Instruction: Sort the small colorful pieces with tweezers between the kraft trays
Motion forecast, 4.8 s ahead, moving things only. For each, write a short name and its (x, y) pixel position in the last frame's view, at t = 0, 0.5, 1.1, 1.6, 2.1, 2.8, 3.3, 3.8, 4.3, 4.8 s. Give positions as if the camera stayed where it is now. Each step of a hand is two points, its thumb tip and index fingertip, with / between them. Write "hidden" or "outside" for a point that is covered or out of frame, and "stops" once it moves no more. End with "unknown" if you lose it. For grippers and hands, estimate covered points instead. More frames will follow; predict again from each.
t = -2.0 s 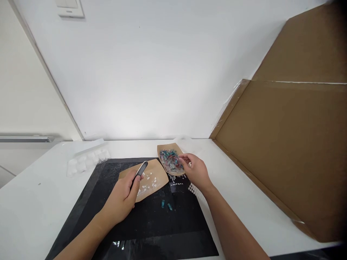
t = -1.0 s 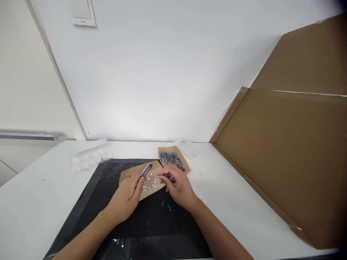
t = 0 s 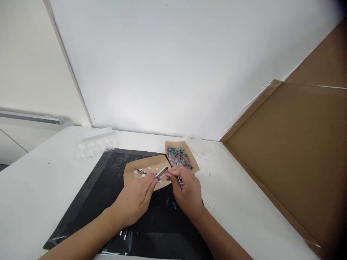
black nail file: (159, 175) (160, 175) (160, 176) (159, 173) (155, 180) (156, 173) (156, 172) (154, 173) stops
small translucent nail tip: (165, 173) (163, 174) (159, 177) (166, 175) (165, 176) (157, 174) (156, 174) (168, 164) hidden hidden
left hand: (157, 181)/(162, 184) (157, 182)/(160, 183) (156, 184)/(159, 187) (154, 180)/(159, 173) (158, 181)/(161, 183) (153, 180)/(156, 183) (151, 179)/(156, 176) (153, 179)/(158, 176) (152, 177)/(155, 175) (152, 177)/(154, 176)
right hand: (169, 172)/(168, 176) (168, 173)/(168, 180) (165, 174)/(165, 180) (169, 176)/(170, 179) (168, 177)/(169, 180) (162, 172)/(163, 179) (160, 172)/(162, 179) (170, 165)/(170, 170) (198, 154)/(198, 152) (191, 156)/(191, 155)

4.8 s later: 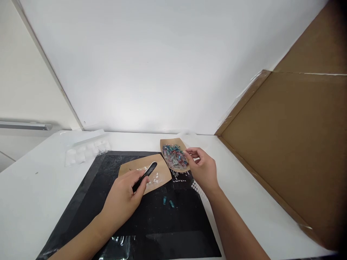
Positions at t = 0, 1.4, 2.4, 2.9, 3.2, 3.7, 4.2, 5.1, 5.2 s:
right hand: (186, 152)/(186, 152) (186, 160)/(188, 141) (185, 157)/(183, 150) (188, 149)/(189, 150) (185, 151)/(184, 151) (208, 147)/(196, 159) (191, 150)/(188, 158) (183, 158)/(183, 159) (184, 156)/(185, 158)

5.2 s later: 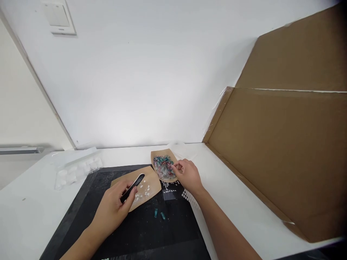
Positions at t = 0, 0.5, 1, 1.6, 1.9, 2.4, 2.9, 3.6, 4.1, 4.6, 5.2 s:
black nail file: (134, 185) (135, 186) (135, 185) (136, 186) (137, 188) (138, 189) (127, 178) (122, 170) (117, 173) (121, 171) (124, 173)
small translucent nail tip: hidden (174, 162) (173, 161) (161, 170) (147, 183) (146, 187) (149, 186) (149, 188) stops
left hand: (135, 189)/(135, 192) (136, 188)/(136, 192) (136, 188)/(135, 192) (136, 190)/(137, 192) (137, 192)/(140, 190) (138, 196)/(142, 188) (129, 184)/(132, 180) (119, 176)/(122, 187) (113, 173)/(120, 188) (118, 175)/(124, 186) (123, 180)/(123, 172)
right hand: (173, 166)/(174, 167) (175, 163)/(175, 164) (174, 162)/(174, 160) (163, 171)/(162, 169) (150, 185)/(147, 185) (149, 188)/(148, 188) (152, 187)/(151, 186) (151, 189)/(151, 190) stops

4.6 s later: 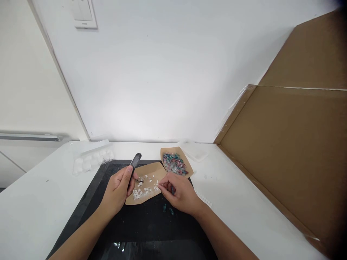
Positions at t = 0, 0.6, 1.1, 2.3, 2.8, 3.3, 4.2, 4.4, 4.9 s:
small translucent nail tip: (158, 185) (158, 184) (160, 181) (167, 172) (165, 173) (163, 176) (161, 181) stops
left hand: (131, 167)/(136, 178) (135, 172)/(136, 164) (136, 173)/(138, 167) (135, 169)/(140, 169) (132, 168)/(137, 167) (137, 172)/(141, 168) (135, 171)/(137, 180) stops
right hand: (161, 187)/(160, 186) (161, 186)/(161, 186) (163, 182)/(163, 183) (169, 173)/(169, 173) (168, 173)/(168, 173) (167, 175)/(166, 175) (164, 181)/(164, 183) stops

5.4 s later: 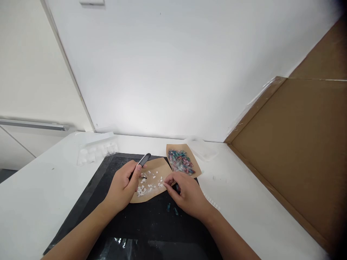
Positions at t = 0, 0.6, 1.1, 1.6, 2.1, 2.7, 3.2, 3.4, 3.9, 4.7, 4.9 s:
black nail file: (142, 162) (142, 163) (143, 165) (146, 166) (153, 175) (154, 180) (156, 181) (157, 181) (155, 178) (157, 180) (157, 180)
small translucent nail tip: (163, 183) (163, 186) (166, 180) (167, 177) (163, 178) (165, 176) (164, 180) (167, 176) (168, 176) (164, 178) (163, 179)
left hand: (140, 167)/(140, 178) (141, 167)/(142, 177) (142, 169)/(142, 180) (145, 170)/(143, 181) (152, 178)/(147, 190) (154, 183)/(147, 195) (156, 182)/(147, 200) (156, 183)/(148, 202) (152, 178)/(145, 196) (156, 182)/(148, 199) (156, 182)/(148, 197)
right hand: (168, 184)/(167, 185) (165, 186)/(166, 187) (168, 179)/(170, 182) (169, 177)/(171, 181) (166, 179)/(166, 182) (167, 178)/(168, 181) (167, 180)/(169, 184) (169, 176)/(171, 181) (171, 177)/(172, 180) (165, 180)/(167, 184) (165, 180)/(166, 185)

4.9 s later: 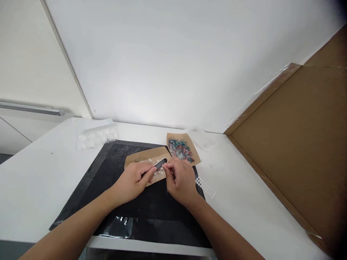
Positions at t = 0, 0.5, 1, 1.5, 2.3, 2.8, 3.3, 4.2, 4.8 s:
small translucent nail tip: (163, 165) (162, 169) (168, 163) (168, 163) (163, 166) (168, 163) (167, 163) (163, 165) (158, 171)
right hand: (165, 166)/(167, 171) (164, 168)/(166, 173) (170, 164)/(171, 168) (170, 164)/(171, 167) (166, 167)/(168, 172) (169, 165)/(170, 169) (170, 165)/(171, 168) (165, 168)/(167, 173) (162, 171)/(163, 178)

